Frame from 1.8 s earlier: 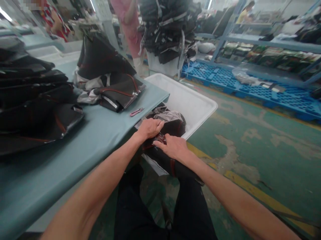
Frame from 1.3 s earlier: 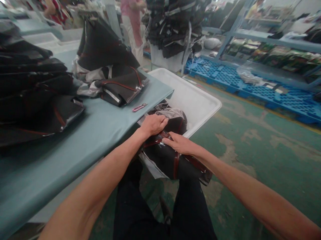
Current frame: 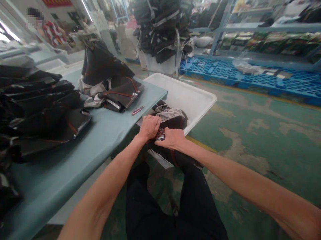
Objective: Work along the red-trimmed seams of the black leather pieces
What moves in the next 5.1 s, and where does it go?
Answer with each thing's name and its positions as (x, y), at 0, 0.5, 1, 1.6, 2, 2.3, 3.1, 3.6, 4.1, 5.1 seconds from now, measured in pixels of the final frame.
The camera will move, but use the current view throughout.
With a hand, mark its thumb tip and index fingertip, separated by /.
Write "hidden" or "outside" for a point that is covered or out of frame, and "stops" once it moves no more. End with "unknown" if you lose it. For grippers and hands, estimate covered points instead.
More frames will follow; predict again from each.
black leather piece with red trim: (168, 152) (170, 148) (169, 150) (168, 146) (174, 146) (175, 147) (178, 148) (174, 149) (169, 150) (167, 151)
left hand: (160, 121)/(160, 123) (159, 120)/(160, 121) (159, 121)/(160, 122) (163, 122)/(159, 122) (175, 125)/(171, 122) (177, 122)/(171, 120) (176, 119)/(178, 129) (173, 125)/(171, 126) (168, 126)/(168, 123) (165, 127)/(167, 123)
right hand: (155, 141)/(166, 134) (164, 128)/(167, 133) (163, 140)/(168, 142) (169, 148)/(177, 138) (186, 130)/(181, 130) (194, 127)/(187, 126) (197, 128)/(185, 134) (191, 134)/(185, 132) (175, 133)/(172, 132) (172, 135)/(174, 132)

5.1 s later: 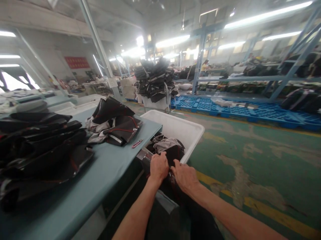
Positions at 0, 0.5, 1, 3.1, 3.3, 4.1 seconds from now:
black leather piece with red trim: (168, 183) (172, 184) (173, 183) (161, 178) (160, 176) (172, 180)
left hand: (164, 157)/(166, 153) (168, 156)/(167, 155) (171, 156)/(167, 155) (196, 169)/(185, 160) (197, 169)/(187, 162) (213, 187)/(211, 176)
right hand: (171, 165)/(173, 162) (181, 169)/(182, 164) (184, 173)/(185, 167) unknown

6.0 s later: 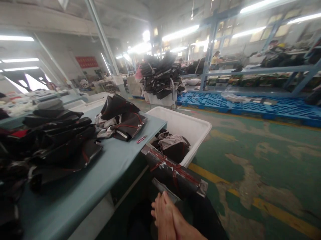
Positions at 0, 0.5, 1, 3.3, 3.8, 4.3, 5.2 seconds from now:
black leather piece with red trim: (175, 177) (172, 174) (170, 174) (178, 114) (162, 134) stops
left hand: (176, 215)/(172, 200) (170, 215)/(172, 210) (171, 213)/(174, 213) unknown
right hand: (169, 191)/(154, 194) (184, 174)/(185, 164) (180, 183)/(182, 164) (182, 116)/(182, 119) (184, 161)/(181, 162) (178, 174)/(179, 172) (159, 157)/(160, 155)

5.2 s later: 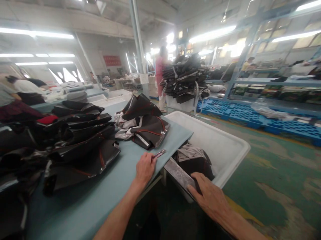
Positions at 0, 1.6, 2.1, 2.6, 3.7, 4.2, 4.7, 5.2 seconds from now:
black leather piece with red trim: (149, 132) (162, 126) (299, 147) hidden outside outside outside outside
pink thread snips: (160, 155) (133, 165) (128, 164) (131, 160) stops
left hand: (154, 159)/(153, 159) (124, 171)/(125, 173) (125, 168)/(127, 164) unknown
right hand: (191, 183)/(190, 178) (182, 117)/(181, 116) outside unknown

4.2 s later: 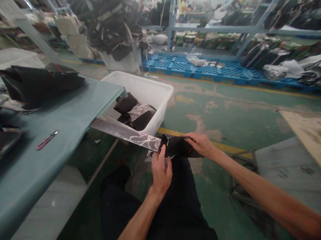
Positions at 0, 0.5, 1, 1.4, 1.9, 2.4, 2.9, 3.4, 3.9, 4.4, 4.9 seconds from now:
black leather piece with red trim: (177, 147) (176, 147) (176, 145) (172, 147) (169, 154) (163, 157) (164, 156) (166, 156) (161, 155) (151, 151) (121, 146)
left hand: (167, 158)/(163, 145) (162, 155)/(162, 148) (161, 151)/(162, 149) (159, 158)/(157, 153) (151, 160)/(151, 158) (150, 162)/(146, 151) (154, 165)/(155, 157) (150, 159)/(149, 156) (143, 156)/(144, 151) (136, 156)/(134, 149) (117, 162)/(118, 156)
right hand: (185, 140)/(181, 140) (183, 140)/(180, 141) (181, 136)/(179, 137) (177, 139)/(176, 140) (177, 148)/(174, 147) (171, 155)/(170, 152) (172, 147)/(171, 146) (173, 149)/(171, 147) (168, 151)/(168, 149) (154, 146)/(157, 146) (112, 131)/(119, 133)

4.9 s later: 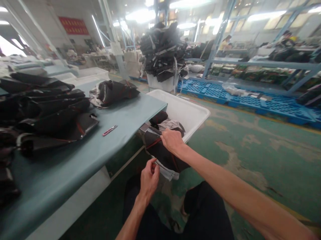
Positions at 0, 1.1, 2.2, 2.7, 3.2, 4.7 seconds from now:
black leather piece with red trim: (165, 151) (177, 154) (180, 149) (180, 150) stops
left hand: (158, 165)/(157, 159) (176, 156)/(174, 146) (176, 145)/(174, 150) (176, 145)/(174, 149) (179, 144)/(174, 148) (180, 146)/(176, 148)
right hand: (162, 136)/(164, 138) (191, 164)/(192, 152) (181, 145)/(182, 148) (183, 147)/(182, 147) (183, 147)/(183, 149) (188, 149)/(191, 151)

